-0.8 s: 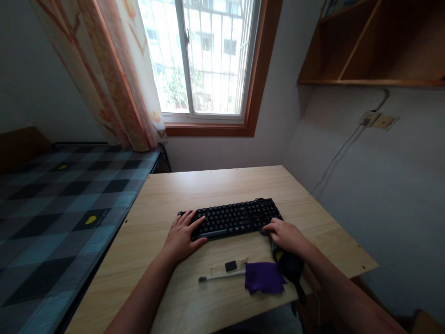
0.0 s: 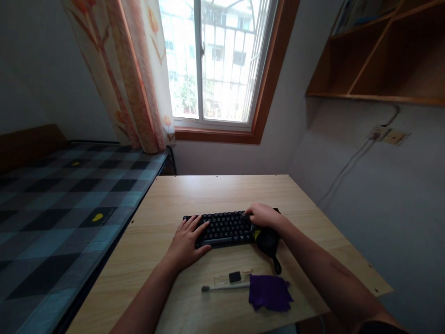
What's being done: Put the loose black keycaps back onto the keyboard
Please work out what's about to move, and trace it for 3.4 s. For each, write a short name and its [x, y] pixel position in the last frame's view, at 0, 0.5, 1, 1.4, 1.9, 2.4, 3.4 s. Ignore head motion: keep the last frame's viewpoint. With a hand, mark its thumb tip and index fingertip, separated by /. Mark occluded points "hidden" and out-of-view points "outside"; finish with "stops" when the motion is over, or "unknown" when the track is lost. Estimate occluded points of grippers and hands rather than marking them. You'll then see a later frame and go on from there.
gray and black work glove with yellow trim: [265, 238] [270, 243] [250, 243] [213, 237] [231, 228] [261, 227] [216, 231]
left hand: [208, 246]/[209, 223] [196, 236]/[193, 216] [191, 236]/[187, 217] stops
right hand: [254, 219]/[245, 217] [259, 221]/[249, 219] [239, 221]/[229, 220] [196, 223]/[186, 225] [215, 220]/[204, 225] [246, 216]/[233, 220] [199, 222]/[188, 226]

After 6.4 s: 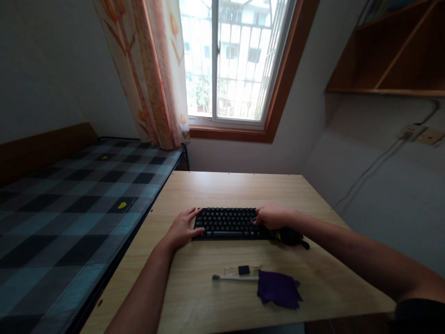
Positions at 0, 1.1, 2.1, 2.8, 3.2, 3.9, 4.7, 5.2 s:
gray and black work glove with yellow trim: [287, 235] [229, 239] [299, 245] [228, 244] [237, 243] [287, 251] [313, 267] [326, 259]
left hand: [202, 229]/[201, 209] [204, 237]/[204, 212] [203, 233]/[203, 211] [204, 242]/[207, 214] [202, 242]/[206, 214] [202, 238]/[204, 213] [201, 236]/[204, 212] [201, 228]/[202, 209]
right hand: [262, 224]/[254, 226] [208, 233]/[200, 234] [272, 231]/[268, 232] [204, 237]/[195, 238] [216, 236]/[205, 238] [262, 236]/[253, 235] [294, 241]/[281, 237] [313, 228]/[302, 219]

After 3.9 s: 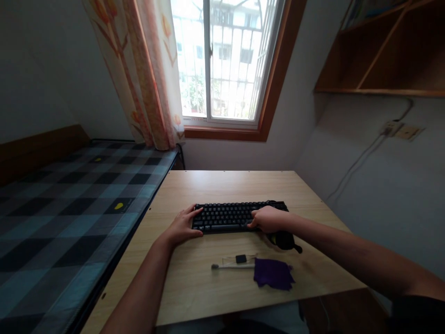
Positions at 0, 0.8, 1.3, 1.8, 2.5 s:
gray and black work glove with yellow trim: [280, 239] [304, 253] [316, 245] [277, 228] [284, 221]
left hand: [200, 233]/[202, 209] [199, 232]/[201, 208] [199, 224]/[199, 206] [215, 208]/[215, 201] [215, 208]/[215, 202]
right hand: [257, 227]/[249, 228] [287, 231]/[275, 228] [304, 218]/[294, 211] [269, 207]/[269, 198] [283, 204]/[279, 198]

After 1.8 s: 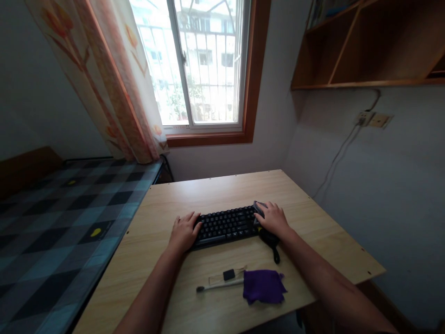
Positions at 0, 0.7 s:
gray and black work glove with yellow trim: [267, 234] [274, 225]
right hand: [256, 213]/[256, 203] [271, 207]/[267, 201]

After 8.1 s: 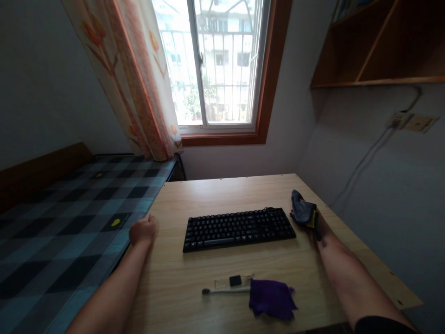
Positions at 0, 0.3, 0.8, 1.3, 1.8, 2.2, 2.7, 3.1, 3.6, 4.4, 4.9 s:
gray and black work glove with yellow trim: [297, 215] [293, 216] [285, 219] [271, 215] [271, 223] [268, 220] [250, 220] [244, 220] [245, 219] [188, 227] [194, 222]
left hand: [152, 216]/[153, 226] [155, 219]/[156, 229] [188, 222]/[190, 215] [199, 228]/[200, 216] [200, 228]/[200, 216] [201, 229]/[201, 217] [201, 229]/[201, 217] [200, 228]/[200, 216] [200, 228]/[200, 216] [211, 248]/[213, 230] [211, 245]/[214, 229]

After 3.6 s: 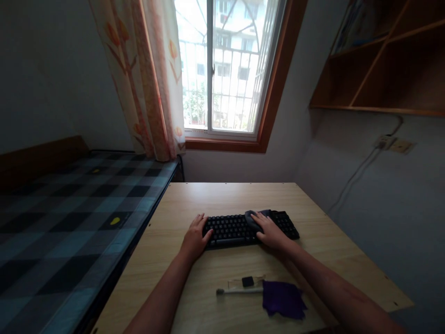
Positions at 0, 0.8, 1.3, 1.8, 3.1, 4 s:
gray and black work glove with yellow trim: [253, 222] [198, 227] [204, 222] [244, 216] [196, 250] [286, 227]
left hand: [210, 229]/[209, 217] [220, 249]/[223, 231] [221, 246]/[224, 230] [220, 244]/[223, 228] unknown
right hand: [259, 234]/[250, 215] [196, 226]/[192, 230] [207, 221]/[199, 220] [244, 215]/[237, 214] [201, 251]/[194, 245] [291, 234]/[283, 224]

